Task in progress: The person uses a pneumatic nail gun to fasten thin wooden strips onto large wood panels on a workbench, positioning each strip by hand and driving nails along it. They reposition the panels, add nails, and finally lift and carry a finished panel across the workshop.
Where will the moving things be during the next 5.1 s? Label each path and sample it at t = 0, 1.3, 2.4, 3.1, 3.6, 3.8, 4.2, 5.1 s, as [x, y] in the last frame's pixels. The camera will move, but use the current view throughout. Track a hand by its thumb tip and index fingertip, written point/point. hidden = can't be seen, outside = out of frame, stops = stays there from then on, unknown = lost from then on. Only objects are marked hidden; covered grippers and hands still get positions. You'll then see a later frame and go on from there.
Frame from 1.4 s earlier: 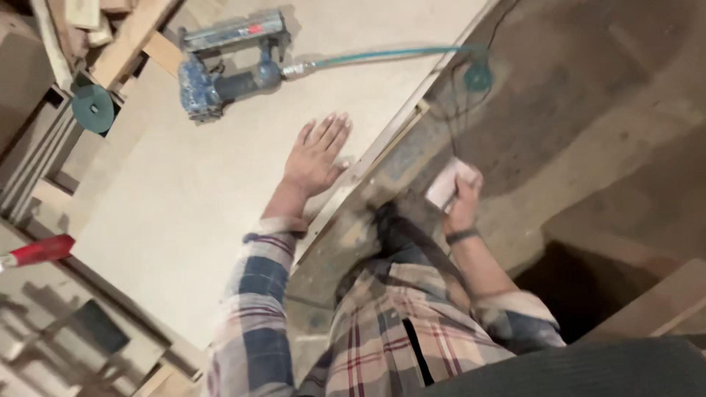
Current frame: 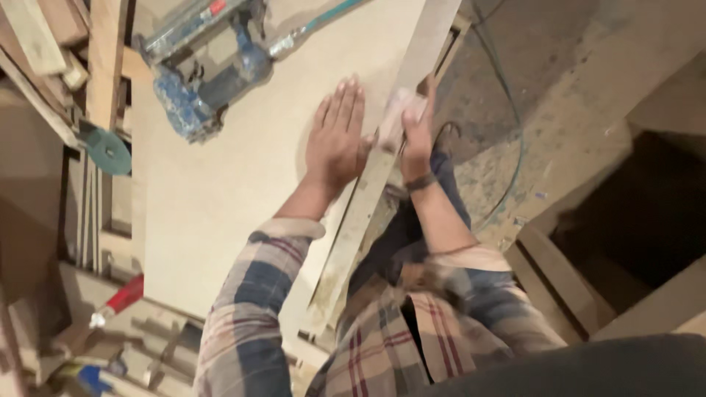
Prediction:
blue pneumatic nail gun: [204, 68] [204, 68] [368, 57] [407, 78] outside outside outside outside
small wooden block: [399, 119] outside outside stops
flat pinkish wooden strip: hidden hidden [285, 341] [285, 341] [285, 341] [268, 327] [271, 311] [252, 199]
teal air hose: [329, 15] [329, 15] [473, 105] [536, 156] hidden hidden hidden outside
left hand: [373, 135]/[360, 88] [383, 101]/[365, 75] [342, 184]/[312, 170] [358, 171]/[314, 164] [321, 232]/[292, 240] [311, 326]/[297, 355] [332, 325]/[319, 343] [346, 225]/[295, 221]
right hand: [433, 104]/[452, 72] outside [402, 27]/[431, 14] [435, 38]/[468, 44] outside outside outside [366, 7]/outside

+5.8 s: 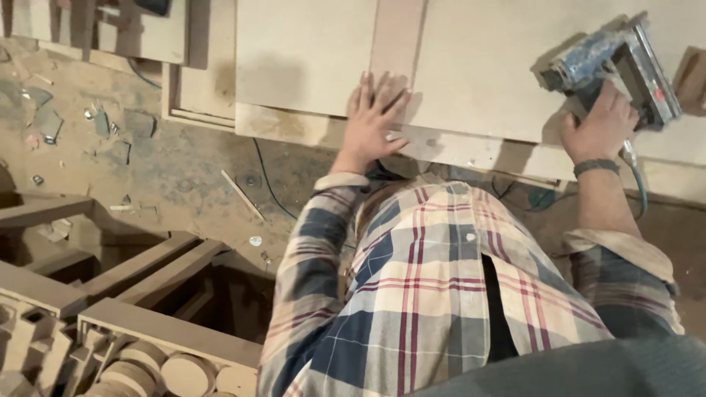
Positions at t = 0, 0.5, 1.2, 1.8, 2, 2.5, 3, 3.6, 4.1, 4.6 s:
blue pneumatic nail gun: [609, 75] [617, 72] [622, 74] [620, 77] [617, 77] [615, 80] [619, 79] [593, 76] [448, 107] [426, 106]
flat pinkish wooden strip: [397, 39] [346, 46] [362, 51] [354, 36] [356, 28] [357, 39] [359, 36] [361, 19] [362, 13] [365, 1]
teal air hose: [641, 190] [646, 185] hidden hidden hidden hidden hidden hidden [553, 202] [536, 186]
left hand: [402, 139]/[402, 92] [355, 124]/[345, 84] [374, 128]/[369, 89] [365, 128]/[365, 77] [367, 128]/[365, 80] [363, 129]/[366, 82] [363, 130]/[365, 84] [361, 130]/[356, 65] [353, 115]/[357, 45] [362, 114]/[362, 37]
right hand: [567, 120]/[606, 89] [582, 119]/[617, 83] [583, 114]/[624, 79] [585, 115]/[619, 91] [583, 118]/[617, 91] [584, 120]/[614, 96] [583, 119]/[613, 96] [572, 101]/[616, 81] [458, 112]/[471, 132] [432, 112]/[455, 129]

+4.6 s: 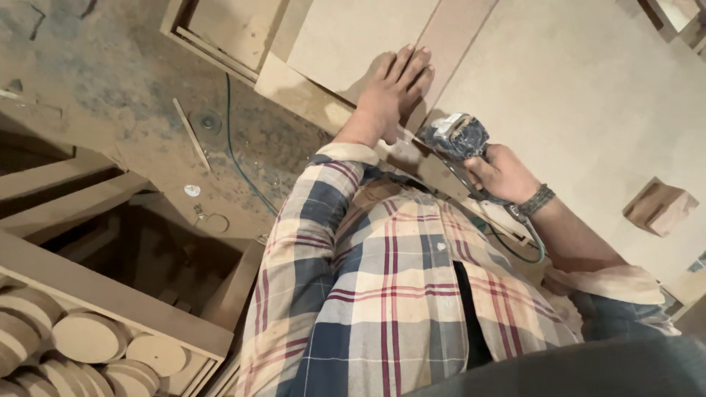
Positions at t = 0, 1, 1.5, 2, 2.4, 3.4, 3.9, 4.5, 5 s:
blue pneumatic nail gun: [461, 149] [492, 99] [508, 68] [549, 10] [566, 37] [655, 231] [655, 235] [644, 231] [642, 232]
flat pinkish wooden strip: [455, 31] [472, 8] [458, 31] [457, 32] [455, 32] [527, 105] [517, 110] [531, 109] [543, 104]
large pale wood panel: [541, 94] [541, 94] [541, 94] [541, 94] [541, 94] [554, 124] [547, 131] [552, 126] [567, 123]
teal air hose: [529, 256] [547, 218] [563, 199] [562, 180] [550, 191] [615, 313] hidden hidden hidden
left hand: [394, 127]/[432, 60] [465, 32]/outside [470, 22]/outside [472, 24]/outside [469, 25]/outside [501, 179]/[516, 137] [501, 167]/[519, 125] [503, 172]/[520, 114] [482, 195]/[520, 152]
right hand: [466, 158]/[477, 179] [494, 107]/[498, 131] [509, 83]/[511, 100] [552, 12]/[538, 50] [573, 35]/[553, 66] [660, 227]/[642, 235] [646, 222]/[631, 232] [636, 227]/[632, 237] [642, 227]/[629, 241]

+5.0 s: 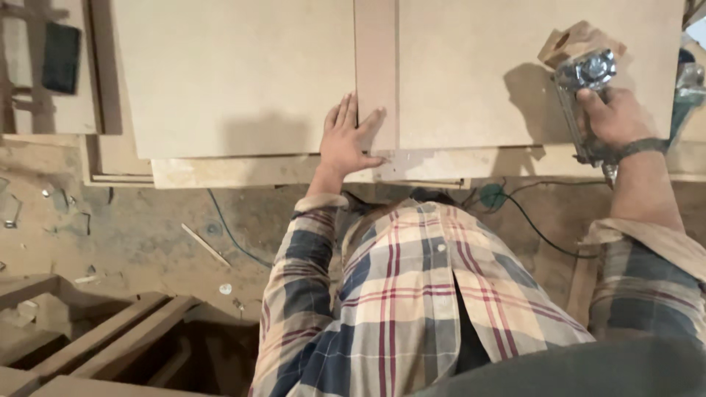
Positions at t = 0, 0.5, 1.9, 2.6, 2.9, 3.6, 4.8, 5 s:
blue pneumatic nail gun: [585, 99] [588, 96] [538, 91] [569, 95] [582, 105] [610, 122] stops
flat pinkish wooden strip: [376, 55] [380, 55] [373, 40] [398, 35] stops
long pale wooden strip: hidden hidden [58, 194] [161, 108] [169, 98] outside [525, 11] [532, 9]
large pale wood panel: [403, 55] [407, 54] [380, 44] [419, 44] stops
small thin metal tool: hidden hidden hidden [160, 87] [158, 86] [338, 98] hidden hidden
left hand: [382, 162]/[381, 106] [382, 162]/[383, 108] [372, 158]/[347, 102] [189, 101]/[150, 93] [146, 74]/[136, 66] [338, 88]/[346, 86] [447, 178]/[458, 170] [455, 176]/[457, 172]
right hand: [583, 94]/[590, 116] [592, 90]/[590, 114] [523, 112]/[557, 98] [537, 114]/[569, 106] [546, 125]/[582, 115] [419, 119]/[407, 37] [511, 107]/[458, 115] [521, 110]/[464, 117]

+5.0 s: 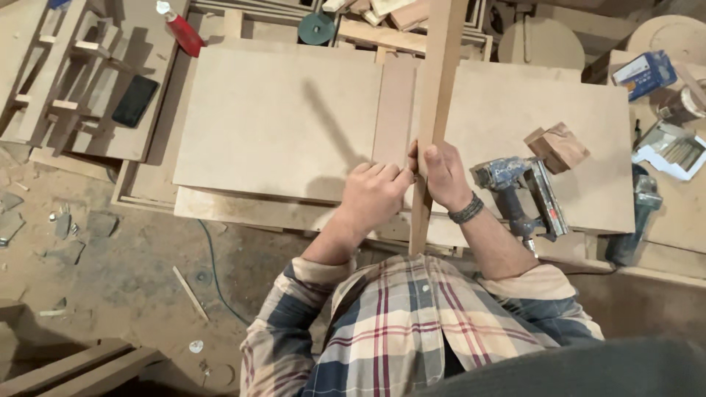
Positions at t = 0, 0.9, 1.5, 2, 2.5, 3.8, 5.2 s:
long pale wooden strip: [436, 105] [310, 105] [397, 150] [397, 147] [391, 135] [418, 131] [521, 147]
small thin metal tool: hidden hidden [410, 189] [407, 186] [407, 190] [420, 180] [513, 185]
left hand: [405, 183]/[406, 181] [375, 181]/[381, 172] [405, 198]/[400, 201] [400, 194]/[397, 197] [398, 198]/[397, 197] [412, 190]/[410, 188] [502, 190]/[502, 189]
right hand: [434, 148]/[414, 157] [410, 197]/[413, 184] [427, 214]/[417, 201] [427, 210]/[419, 197] [427, 212]/[425, 188] [444, 208]/[444, 164] [522, 225]/[541, 184]

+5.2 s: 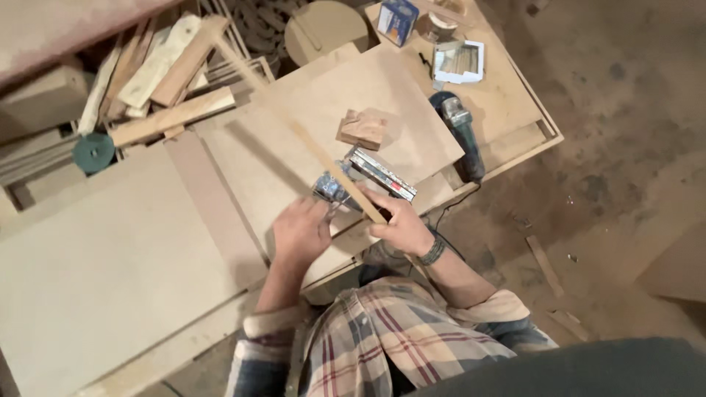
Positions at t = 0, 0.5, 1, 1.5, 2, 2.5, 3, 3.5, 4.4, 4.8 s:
long pale wooden strip: [325, 163] [350, 126] [350, 129] [314, 154] [229, 292] [235, 370] outside outside outside outside
small thin metal tool: [336, 205] [373, 178] [377, 180] [340, 227] [316, 312] [294, 389] outside hidden hidden hidden
left hand: [332, 215]/[331, 215] [355, 188]/[361, 184] [369, 193]/[370, 193] [335, 240]/[332, 243] [294, 300]/[293, 293] [265, 396]/[264, 385] outside outside outside outside
right hand: [372, 227]/[362, 184] [396, 203]/[382, 162] [402, 200]/[386, 160] [381, 222]/[367, 186] [322, 266]/[288, 256] [326, 289]/[307, 280] [298, 345]/[269, 339] [264, 348]/[254, 344] outside outside

